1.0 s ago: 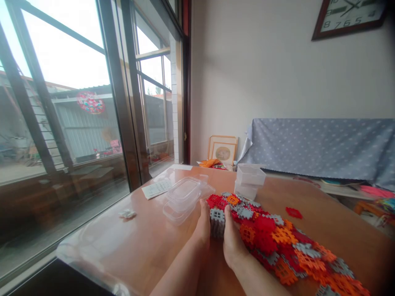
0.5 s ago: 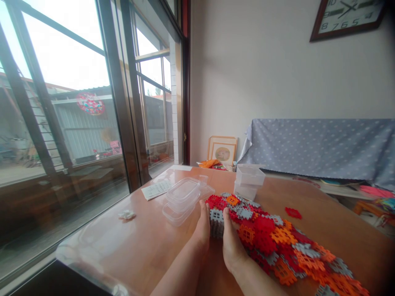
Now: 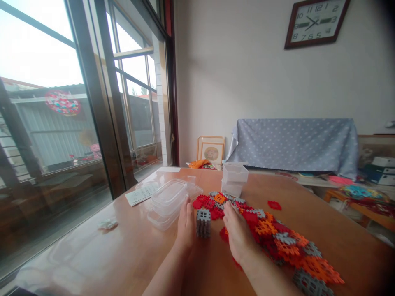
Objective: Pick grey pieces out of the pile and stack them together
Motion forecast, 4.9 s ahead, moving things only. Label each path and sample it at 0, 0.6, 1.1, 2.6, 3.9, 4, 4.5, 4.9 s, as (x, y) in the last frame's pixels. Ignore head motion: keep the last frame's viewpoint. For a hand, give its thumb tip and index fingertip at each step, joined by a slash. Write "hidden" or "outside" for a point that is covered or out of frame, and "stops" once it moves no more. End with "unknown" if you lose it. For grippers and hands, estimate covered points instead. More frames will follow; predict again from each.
grey square plastic building tile: hidden hidden hidden hidden (255, 219) (256, 219) (231, 215) (213, 213)
left hand: (189, 204)/(189, 197) (247, 221)/(245, 210) (263, 237)/(256, 220) (262, 238)/(253, 222) (252, 222)/(251, 209) (253, 227)/(252, 209) (252, 227)/(254, 213) (226, 215)/(225, 206)

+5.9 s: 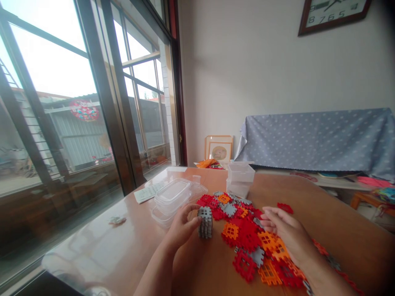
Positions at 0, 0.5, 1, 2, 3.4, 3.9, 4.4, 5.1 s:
pile of red, orange and grey tiles: (256, 237) (256, 237) (256, 237) (259, 227) (262, 230) (272, 231) (268, 234) (258, 230)
left hand: (200, 218)/(201, 209) (199, 217)/(201, 209) (221, 227)/(225, 220) (257, 252)/(256, 236) outside/(340, 280) (278, 229)/(280, 229) (254, 210)/(263, 208) (254, 239)/(255, 236)
right hand: (266, 210)/(264, 211) (268, 210)/(265, 210) (280, 212)/(279, 207) (273, 224)/(267, 213) (312, 202)/(311, 203) (314, 207)/(317, 206) (290, 208)/(291, 207) (266, 234)/(268, 229)

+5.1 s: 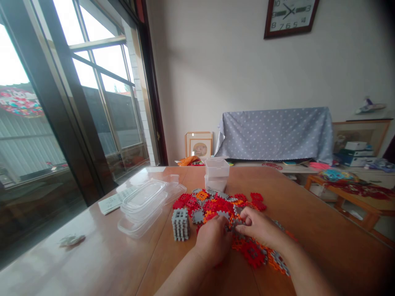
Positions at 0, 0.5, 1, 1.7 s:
grey square plastic building tile: (235, 224) (233, 223) (231, 216) (225, 205)
left hand: (228, 235)/(229, 231) (225, 231)/(228, 227) (225, 215)/(221, 216) (217, 206)/(214, 209)
right hand: (239, 227)/(241, 222) (237, 219)/(236, 217) (238, 210)/(235, 205) (229, 215)/(232, 201)

